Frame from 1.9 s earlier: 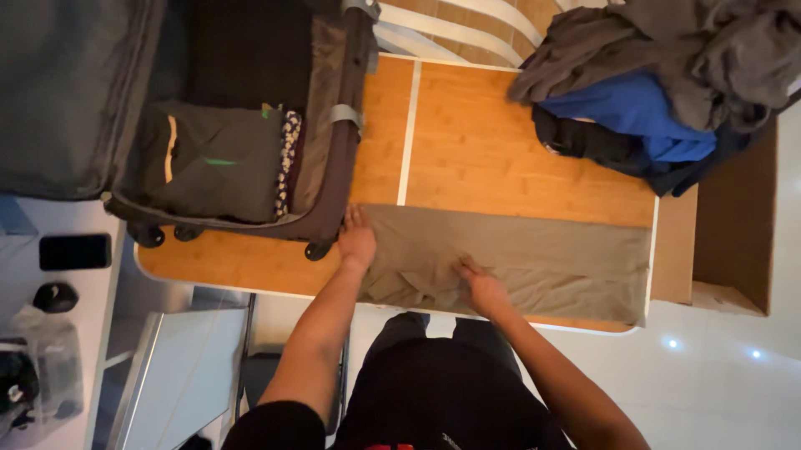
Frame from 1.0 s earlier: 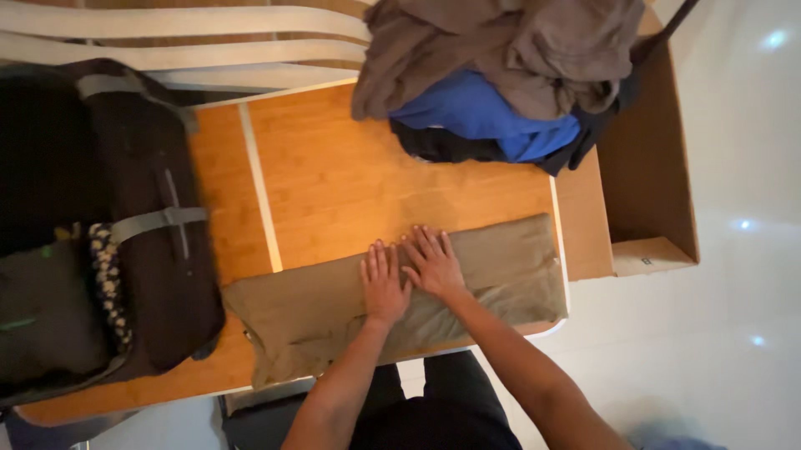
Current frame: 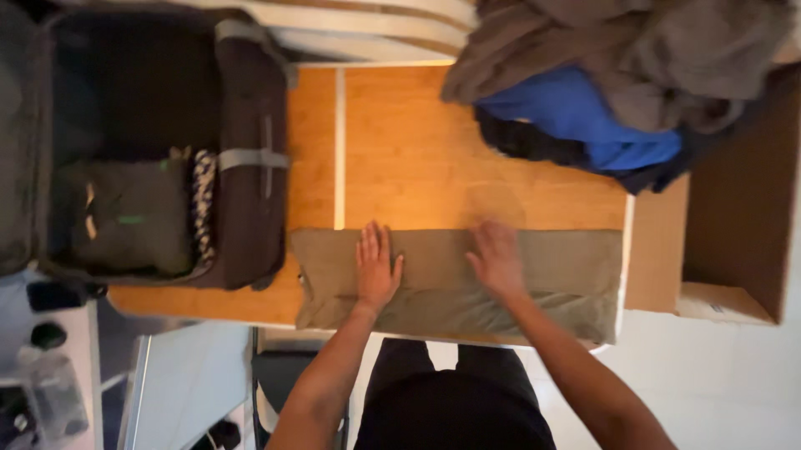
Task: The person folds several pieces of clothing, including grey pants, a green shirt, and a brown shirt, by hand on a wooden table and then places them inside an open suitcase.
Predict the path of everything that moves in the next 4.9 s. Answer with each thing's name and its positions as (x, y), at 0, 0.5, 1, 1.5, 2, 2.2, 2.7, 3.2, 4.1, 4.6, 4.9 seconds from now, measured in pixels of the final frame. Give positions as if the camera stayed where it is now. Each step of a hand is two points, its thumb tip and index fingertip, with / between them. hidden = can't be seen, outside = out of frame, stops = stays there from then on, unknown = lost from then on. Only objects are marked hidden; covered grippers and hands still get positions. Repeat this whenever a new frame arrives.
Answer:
olive green t-shirt: (453, 283) (449, 267) (446, 272) (462, 276) (455, 274) (456, 274) (459, 272) (455, 268) (462, 265) stops
left hand: (401, 255)/(378, 227) (350, 250)/(334, 218) (341, 268)/(322, 238) (355, 309)/(349, 286) (329, 295)/(330, 289) (332, 281)/(330, 276) (340, 253)/(339, 252) (323, 231)/(320, 221) (351, 278)/(350, 279) (380, 278)/(378, 272) (480, 266)/(481, 258)
right hand: (469, 255)/(477, 225) (376, 263)/(380, 230) (422, 262)/(430, 237) (417, 319)/(422, 298) (374, 307)/(373, 285) (376, 298)/(373, 280) (364, 278)/(359, 266) (393, 220)/(397, 219) (421, 270)/(419, 274) (470, 288)/(475, 283) (541, 296)/(548, 293)

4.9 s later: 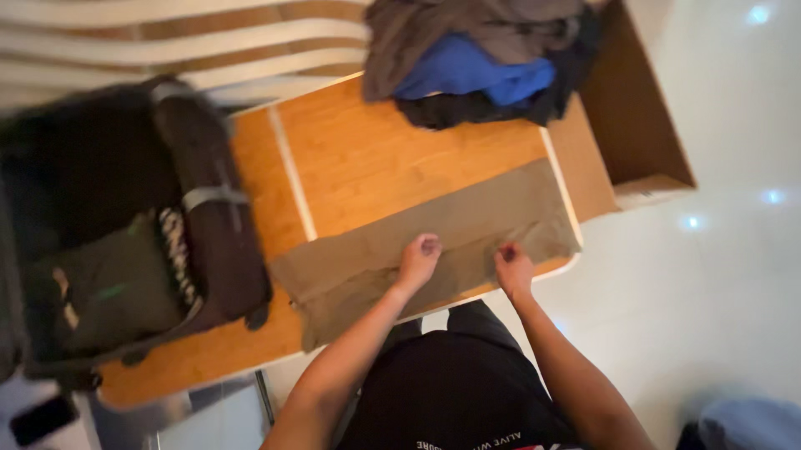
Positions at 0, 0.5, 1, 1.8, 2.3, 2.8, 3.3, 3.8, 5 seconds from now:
olive green t-shirt: (428, 254) (419, 245) (426, 250) (413, 258) (381, 272) (384, 275) (391, 271) (387, 272) (395, 271)
left hand: (439, 246)/(437, 239) (523, 203)/(520, 206) (541, 199)/(525, 219) (541, 197)/(529, 190) (431, 221)/(430, 220) (439, 229)/(437, 207) (428, 213)/(427, 209) (431, 214)/(428, 216) (424, 215)/(419, 216)
right hand: (498, 252)/(503, 248) (545, 238)/(567, 229) (538, 236)/(559, 233) (515, 228)/(523, 214) (464, 282)/(464, 254) (486, 270)/(491, 256) (478, 289)/(490, 274) (477, 309)/(482, 296) (474, 302)/(474, 283)

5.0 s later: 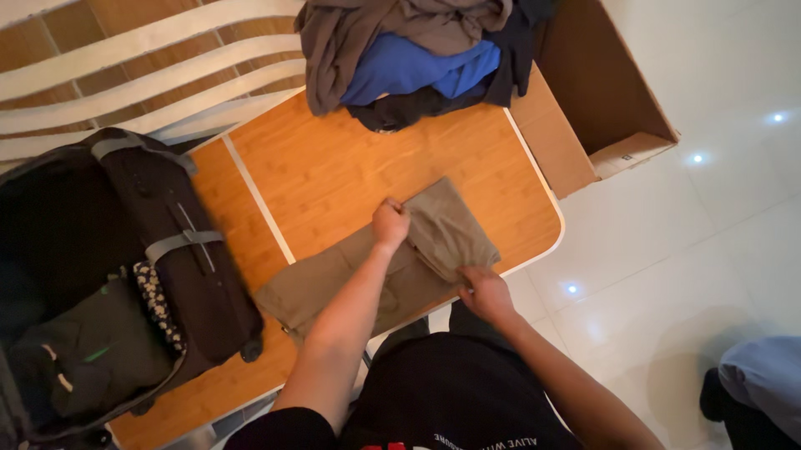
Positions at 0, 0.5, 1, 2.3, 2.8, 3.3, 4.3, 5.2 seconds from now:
olive green t-shirt: (382, 269) (375, 268) (367, 275) (389, 260) (380, 265) (383, 259) (378, 229) (384, 248)
left hand: (403, 207)/(399, 209) (365, 224)/(363, 227) (404, 235)/(399, 241) (385, 238)/(387, 232) (344, 263)/(331, 257) (378, 259)/(376, 255) (356, 277)/(350, 280) (374, 301)/(363, 298)
right hand: (462, 288)/(460, 269) (427, 309)/(423, 289) (443, 277)/(443, 266) (403, 291)/(390, 271) (397, 321)/(386, 298) (411, 252)/(432, 232) (428, 279)/(426, 263) (453, 244)/(454, 234)

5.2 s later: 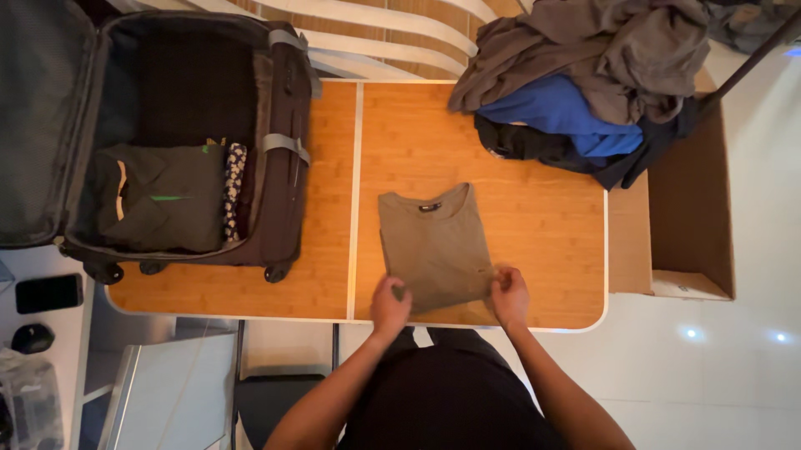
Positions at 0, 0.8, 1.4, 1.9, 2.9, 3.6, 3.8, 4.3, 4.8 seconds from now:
olive green t-shirt: (436, 250) (434, 245) (440, 253) (448, 260) (307, 204) (126, 84) (125, 65) (177, 82) (170, 75)
left hand: (404, 291)/(395, 284) (417, 241)/(430, 241) (438, 229)/(426, 199) (427, 240)/(425, 222) (269, 206)/(270, 187) (91, 86)/(99, 75) (92, 68)/(71, 50) (182, 136)/(156, 122) (160, 73)/(126, 47)
right hand: (498, 278)/(503, 270) (437, 291)/(430, 304) (447, 303)/(447, 304) (459, 287)/(452, 282) (370, 210)/(366, 185) (182, 75)/(180, 52) (182, 63)/(182, 48) (245, 117)/(255, 101) (227, 123)/(234, 100)

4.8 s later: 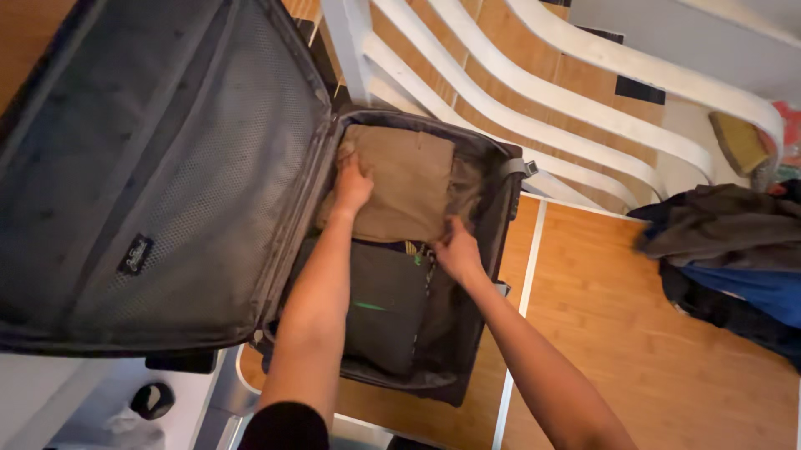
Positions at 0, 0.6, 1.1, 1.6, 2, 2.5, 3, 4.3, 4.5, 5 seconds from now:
olive green t-shirt: (394, 184) (407, 196) stops
grey-brown shirt: (732, 228) (732, 228) (732, 228) (732, 228) (732, 228) (714, 225) (721, 240) (586, 314) (588, 317) (601, 333)
left hand: (372, 170)/(351, 143) (485, 280)/(477, 261) (545, 342)/(542, 324) (572, 380)/(572, 380) (653, 380)/(651, 380) (676, 379)/(674, 380) (726, 355)/(725, 362) outside/(597, 449) outside outside
right hand: (438, 242)/(448, 219) (515, 299)/(513, 289) (619, 343)/(618, 336) (724, 382)/(713, 373) outside outside outside/(800, 375) outside/(620, 448) outside outside

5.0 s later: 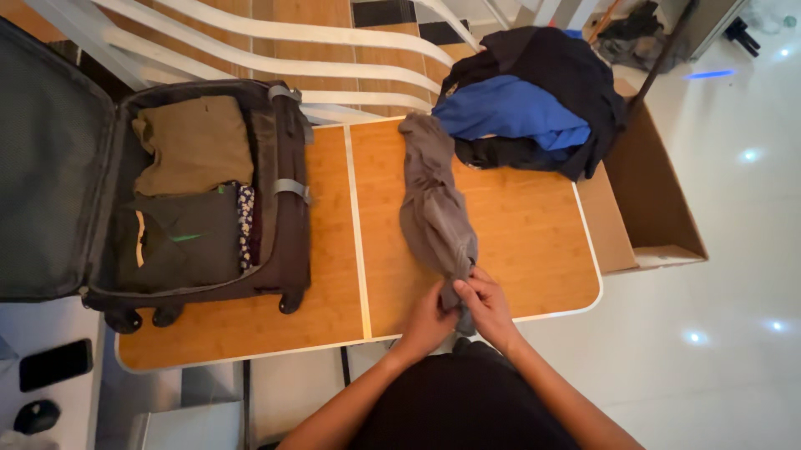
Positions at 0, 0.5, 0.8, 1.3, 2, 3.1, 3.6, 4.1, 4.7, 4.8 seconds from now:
grey-brown shirt: (438, 219) (456, 244) (521, 251) (478, 183) (462, 236) (469, 237) (470, 236) (459, 240) (448, 237) (444, 234)
left hand: (461, 313)/(457, 278) (524, 266)/(524, 257) (563, 227)/(580, 235) (376, 132)/(412, 121) (372, 291)/(375, 294) (390, 246)/(391, 242) (386, 246)/(388, 243) (380, 238)/(373, 236) (373, 233)/(362, 228) (368, 231)/(361, 229)
right hand: (458, 284)/(460, 296) (499, 277)/(503, 265) (545, 253)/(553, 237) (526, 178)/(523, 162) (506, 271)/(497, 261) (459, 276)/(458, 269) (436, 221)/(437, 217) (409, 190)/(419, 170) (401, 175)/(401, 169) (399, 169)/(399, 163)

